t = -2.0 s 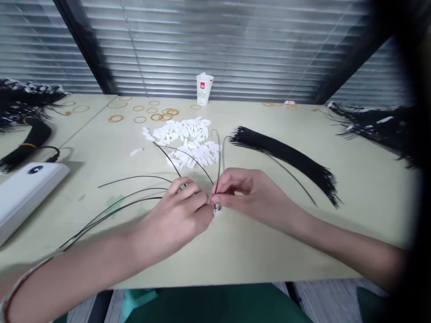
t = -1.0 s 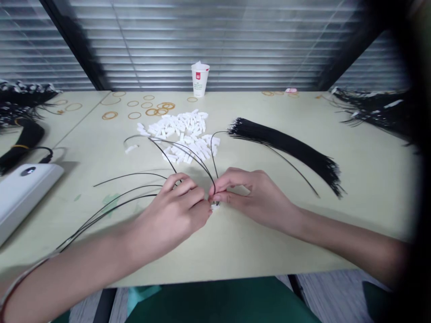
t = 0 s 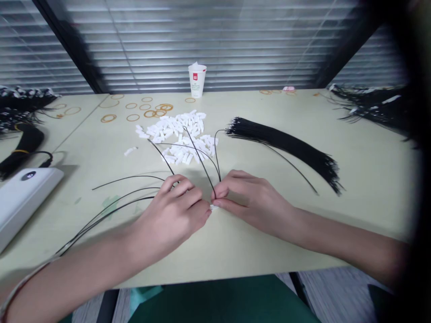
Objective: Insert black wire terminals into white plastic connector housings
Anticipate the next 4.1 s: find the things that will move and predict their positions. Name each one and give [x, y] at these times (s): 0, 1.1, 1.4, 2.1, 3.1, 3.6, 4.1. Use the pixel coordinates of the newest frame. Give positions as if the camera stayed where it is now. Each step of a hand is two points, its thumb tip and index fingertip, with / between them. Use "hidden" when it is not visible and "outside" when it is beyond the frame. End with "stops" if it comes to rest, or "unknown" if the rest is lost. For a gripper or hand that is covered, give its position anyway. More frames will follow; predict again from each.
single black wire: [198, 153] [191, 160] stops
single black wire: [286, 160] [279, 155] [277, 154] [249, 155] [281, 241] [277, 243] [266, 253]
right hand: [217, 198]/[220, 202] [312, 186]/[324, 193] [311, 185]/[316, 187] [276, 179]/[267, 170] [224, 203]/[220, 202] [226, 202]/[218, 203] [227, 204]/[218, 206]

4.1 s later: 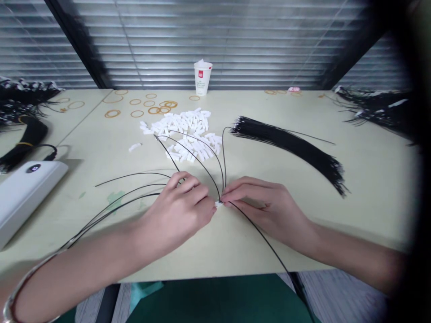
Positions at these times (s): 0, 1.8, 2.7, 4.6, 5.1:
single black wire: [274, 252] [279, 235] [274, 239] [265, 246] [294, 201]
single black wire: hidden hidden [216, 135] [268, 251] [290, 196]

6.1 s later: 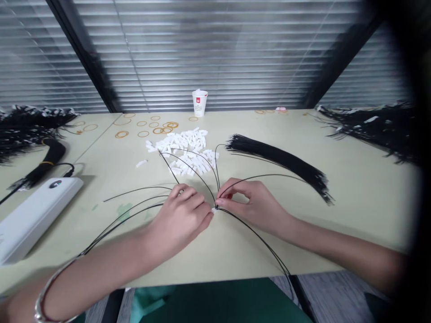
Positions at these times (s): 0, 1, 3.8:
bunch of black wires with white connectors: [169, 196] [170, 196] [212, 168]
single black wire: [266, 245] [262, 255] hidden
single black wire: [273, 175] [286, 225] hidden
left hand: [212, 210]/[206, 214] [212, 210]/[204, 216] [180, 188]/[191, 174]
right hand: [218, 203]/[219, 204] [220, 205]/[226, 210] [289, 147]/[272, 151]

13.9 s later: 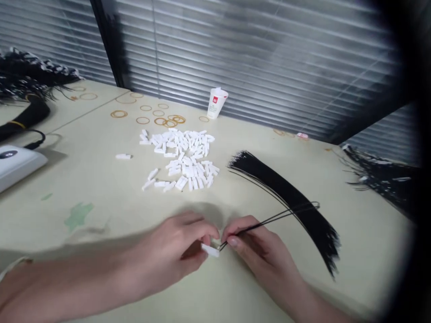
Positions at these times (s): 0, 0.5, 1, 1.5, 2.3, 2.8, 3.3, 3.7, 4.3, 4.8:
pair of black wires: [279, 215] [297, 233] [295, 244] [295, 266] [289, 275] [264, 297] [254, 312] [261, 315] [279, 278] [276, 290]
white plastic connector housing: [210, 250] [212, 256] [211, 253] [212, 254] [212, 254] [211, 254] hidden hidden hidden [216, 259]
left hand: [201, 249]/[216, 251] [207, 249]/[219, 260] [206, 250]/[216, 256] [207, 249]/[217, 256] [206, 249]/[216, 257] [205, 250]/[216, 256] [204, 256]/[203, 270] [203, 254]/[199, 273] [201, 251]/[210, 267] [205, 253]/[217, 261]
right hand: [230, 238]/[227, 239] [231, 241]/[226, 242] [233, 247]/[228, 247] [228, 257]/[225, 259] [234, 263]/[222, 252] [239, 267]/[215, 252] [239, 269]/[216, 263] [234, 269]/[215, 265] [248, 260]/[237, 267] [247, 261]/[244, 275]

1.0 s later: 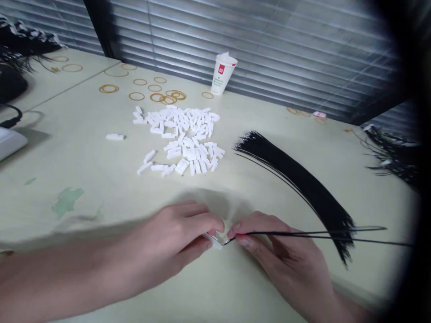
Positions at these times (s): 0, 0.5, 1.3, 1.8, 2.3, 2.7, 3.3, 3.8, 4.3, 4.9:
pair of black wires: [317, 235] [313, 259] [307, 270] [277, 292] [264, 309] [273, 312] [299, 276] [291, 286] [292, 286] [285, 286]
left hand: [209, 237]/[220, 244] [210, 237]/[221, 244] [208, 237]/[220, 246] [208, 237]/[220, 245] [207, 244]/[206, 257] [206, 242]/[201, 260] [203, 238]/[213, 254] [208, 241]/[221, 249] [211, 243]/[219, 256] [206, 244]/[221, 236]
right hand: [239, 235]/[234, 235] [233, 245]/[230, 247] [240, 251]/[227, 241] [246, 257]/[220, 241] [248, 263]/[221, 253] [241, 261]/[219, 256] [259, 251]/[246, 260] [255, 251]/[253, 267] [237, 247]/[235, 258] [245, 260]/[231, 253]

